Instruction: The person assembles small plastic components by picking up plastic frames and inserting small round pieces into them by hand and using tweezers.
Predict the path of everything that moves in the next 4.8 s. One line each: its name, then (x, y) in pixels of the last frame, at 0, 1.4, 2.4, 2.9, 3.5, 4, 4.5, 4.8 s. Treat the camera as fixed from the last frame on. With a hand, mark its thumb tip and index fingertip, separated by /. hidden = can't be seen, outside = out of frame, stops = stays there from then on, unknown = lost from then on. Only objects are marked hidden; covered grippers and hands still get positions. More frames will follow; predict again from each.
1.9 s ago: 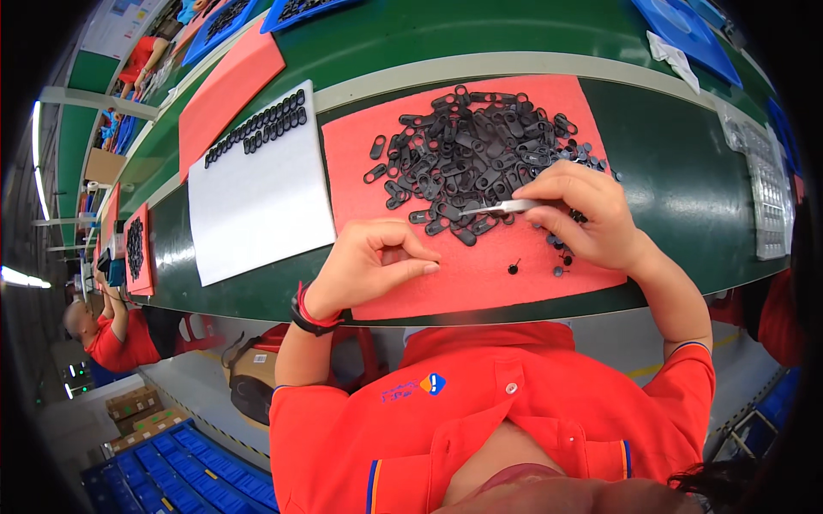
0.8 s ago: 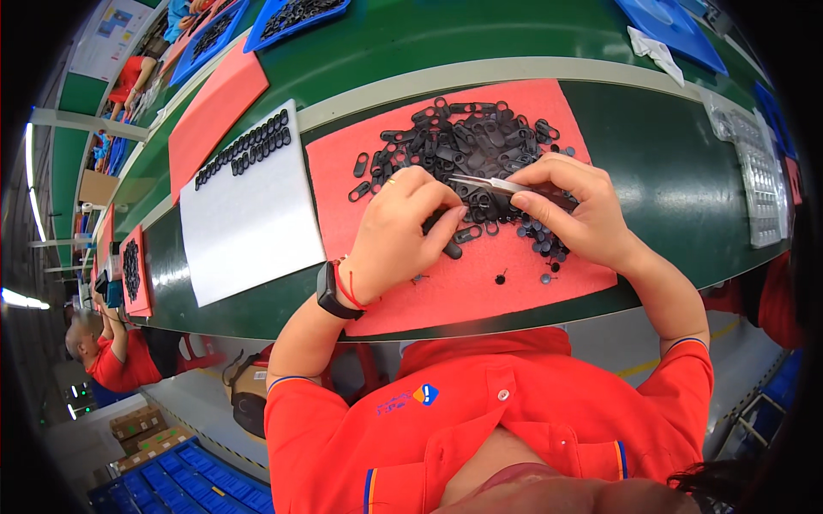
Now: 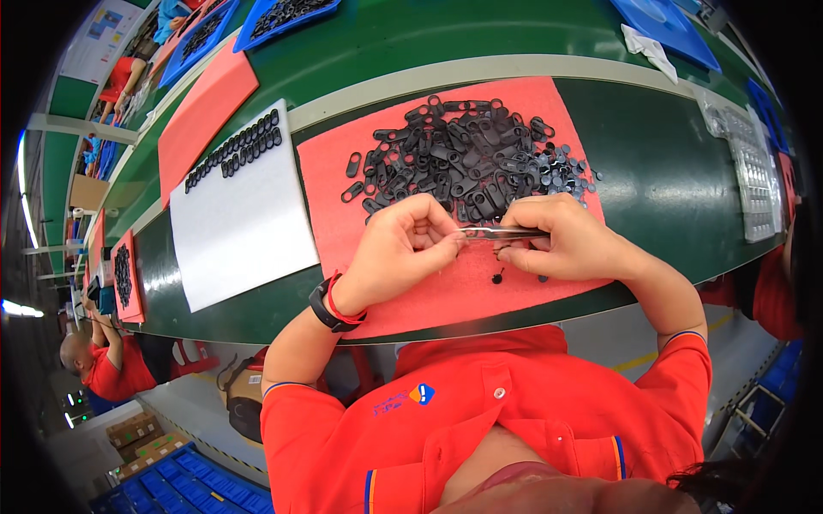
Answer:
metal tweezers: (507, 233) hidden (490, 220) (495, 213) (497, 221) (507, 192) stops
small round disc with stem: (462, 233) (450, 217) (445, 209) (448, 210) (448, 214) hidden hidden hidden
left hand: (458, 239)/(451, 236) (438, 214)/(424, 223) (441, 219)/(436, 217) (441, 223)/(432, 224) (440, 224)/(432, 227) (412, 288)/(415, 280) (427, 286)/(427, 283) (446, 273)/(459, 264)

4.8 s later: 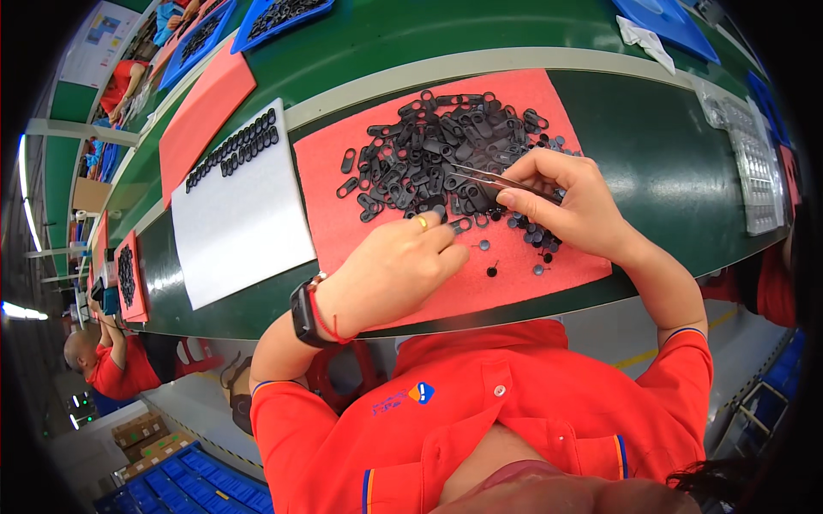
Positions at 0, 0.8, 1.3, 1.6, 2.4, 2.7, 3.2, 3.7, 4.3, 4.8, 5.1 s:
metal tweezers: (504, 184) (494, 205) (496, 199) (496, 198) (502, 212) (500, 215) (501, 214) (498, 216) (507, 228) (520, 159) (525, 153)
small round disc with stem: (484, 244) (436, 187) (439, 191) (441, 195) (448, 205) (451, 212) (453, 214) (454, 215) (453, 248) (463, 282) (455, 278)
left hand: (441, 268)/(454, 258) (424, 188)/(431, 178) (425, 192)/(434, 187) unknown
right hand: (506, 198)/(511, 188) (500, 219)/(499, 204) (501, 210)/(500, 198) (501, 213)/(500, 198) (501, 230)/(504, 214) (501, 243)/(505, 222) (500, 217)/(503, 208) (501, 239)/(504, 226) (510, 233)/(513, 215) (523, 182)/(524, 168) (524, 174)/(524, 161)

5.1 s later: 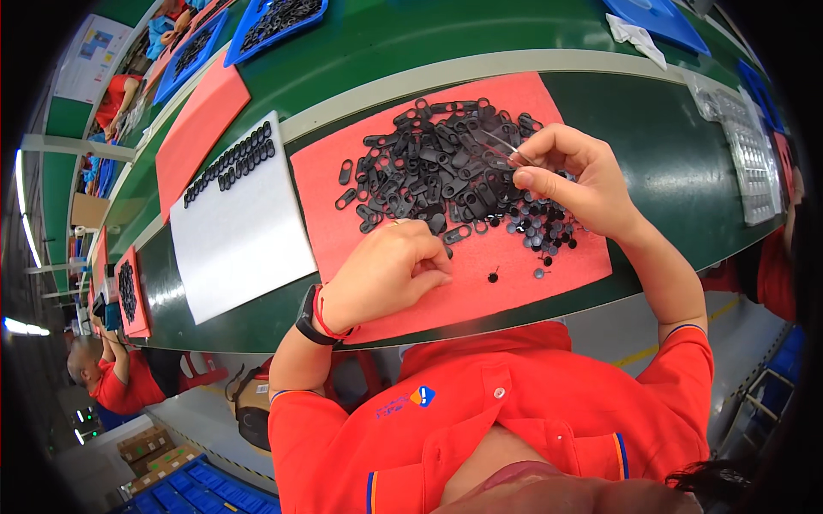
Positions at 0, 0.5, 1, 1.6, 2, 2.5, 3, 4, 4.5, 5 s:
metal tweezers: (521, 157) (509, 166) (490, 210) (489, 213) (488, 213) (494, 236) (489, 223) (488, 211) (506, 169) (507, 168)
small round disc with stem: (457, 284) (445, 279) (434, 274) stops
small round disc with stem: (492, 278) (494, 271) (436, 205) (437, 209) (439, 209) (440, 212) (441, 213) (420, 199) (457, 277) (451, 278)
left hand: (444, 279)/(443, 269) (491, 280)/(488, 265) (432, 209)/(423, 200) (434, 215)/(424, 214) (435, 218)/(425, 217) (433, 219)/(427, 228) (432, 221)/(426, 230) (410, 207)/(404, 212) (441, 283)/(453, 269) (490, 227)/(483, 213)
right hand: (521, 177)/(520, 165) (515, 186)/(516, 172) (499, 226)/(500, 219) (495, 228)/(496, 220) (496, 229)/(495, 219) (489, 238)/(494, 248) (490, 235)/(500, 238) (494, 228)/(504, 218) (511, 184)/(518, 177) (512, 181)/(519, 175)

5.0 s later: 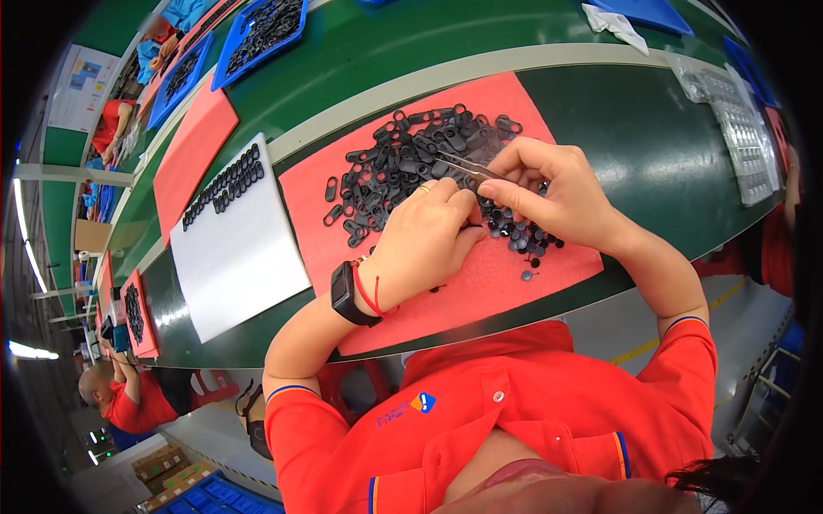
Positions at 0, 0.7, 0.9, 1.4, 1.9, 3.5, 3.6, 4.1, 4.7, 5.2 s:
metal tweezers: (486, 173) (473, 215) (473, 210) (474, 208) (476, 202) (469, 215) (475, 206) (500, 150) (487, 187) (477, 203)
small round disc with stem: (484, 225) (409, 178) (422, 189) (424, 193) (435, 200) (417, 210) (392, 199) (424, 228) (455, 257) (455, 257)
left hand: (477, 233)/(469, 219) (396, 187)/(402, 176) (405, 189)/(406, 180) (409, 193)/(410, 190) (427, 210)/(424, 198) (412, 219)/(399, 228) (390, 207)/(375, 215) (453, 279)/(453, 267) (434, 201)/(426, 194) (421, 197)/(411, 191)
right hand: (491, 187)/(499, 180) (481, 226)/(489, 222) (480, 223)/(487, 219) (480, 219)/(489, 217) (479, 210)/(489, 200) (482, 230)/(488, 228) (485, 220)/(490, 212) (497, 164)/(501, 160) (491, 201)/(497, 195) (482, 217)/(490, 210)

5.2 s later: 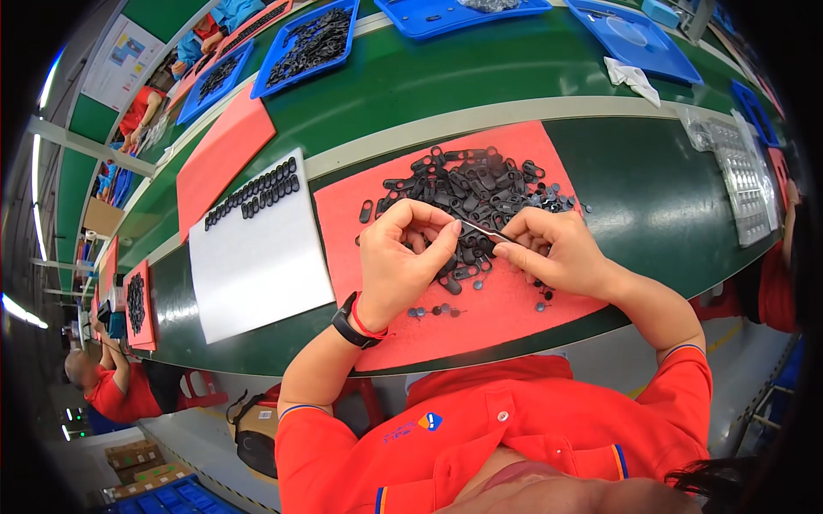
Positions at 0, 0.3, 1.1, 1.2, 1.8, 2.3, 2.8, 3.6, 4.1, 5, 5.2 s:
metal tweezers: (502, 238) (502, 237) (503, 237) (503, 244) (505, 240) (509, 247) (509, 290) (545, 209) (521, 205) (508, 235) (507, 234)
small round disc with stem: (459, 221) (459, 222) (462, 225) (462, 227) (464, 229) (466, 232) (461, 230) (469, 279) (472, 304) stops
left hand: (452, 227)/(443, 221) (454, 228)/(444, 223) (456, 233)/(446, 228) (452, 233)/(446, 232) (455, 236)/(450, 236) (458, 238)/(453, 238) (457, 235)/(448, 235) (527, 318)/(531, 306) (469, 226)/(464, 226) (455, 227)/(451, 223) (456, 230)/(452, 227)
right hand: (506, 250)/(512, 244) (504, 248)/(511, 243) (505, 249)/(511, 243) (505, 251)/(511, 248) (499, 256)/(505, 254) (504, 254)/(515, 247) (502, 301)/(519, 297) (531, 196)/(540, 210) (524, 211)/(516, 220) (513, 247)/(498, 229) (513, 249)/(505, 223)

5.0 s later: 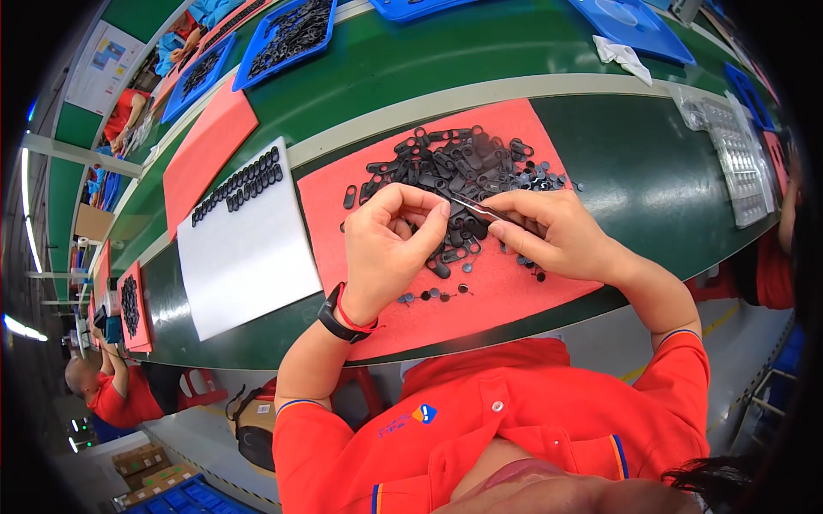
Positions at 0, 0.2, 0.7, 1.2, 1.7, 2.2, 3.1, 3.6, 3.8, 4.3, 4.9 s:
metal tweezers: (496, 216) (495, 215) (496, 221) (494, 224) (506, 226) (525, 189) (516, 194) (492, 222) (494, 222) (501, 213) (502, 218)
small round disc with stem: (449, 202) (448, 201) (454, 208) (446, 203) (438, 199) (472, 278) stops
small round disc with stem: hidden hidden hidden hidden hidden hidden (490, 198) (450, 201) (451, 201) (459, 203) (461, 212)
left hand: (440, 209)/(436, 206) (441, 213)/(436, 210) (446, 215)/(444, 214) (446, 218)/(442, 218) (430, 211)/(426, 210) (454, 286)/(466, 278) (471, 204)/(480, 193) (434, 194)/(445, 195) (437, 197)/(446, 196) (445, 199)/(454, 204) (450, 210)/(454, 222)
right hand: (502, 229)/(486, 210) (502, 231)/(493, 204) (498, 229)/(502, 214) (491, 229)/(499, 214) (496, 221)/(498, 221) (516, 179)/(514, 180) (510, 200)/(511, 193) (496, 236)/(501, 225) (496, 236)/(502, 227) (500, 217)/(504, 204) (497, 226)/(502, 210)

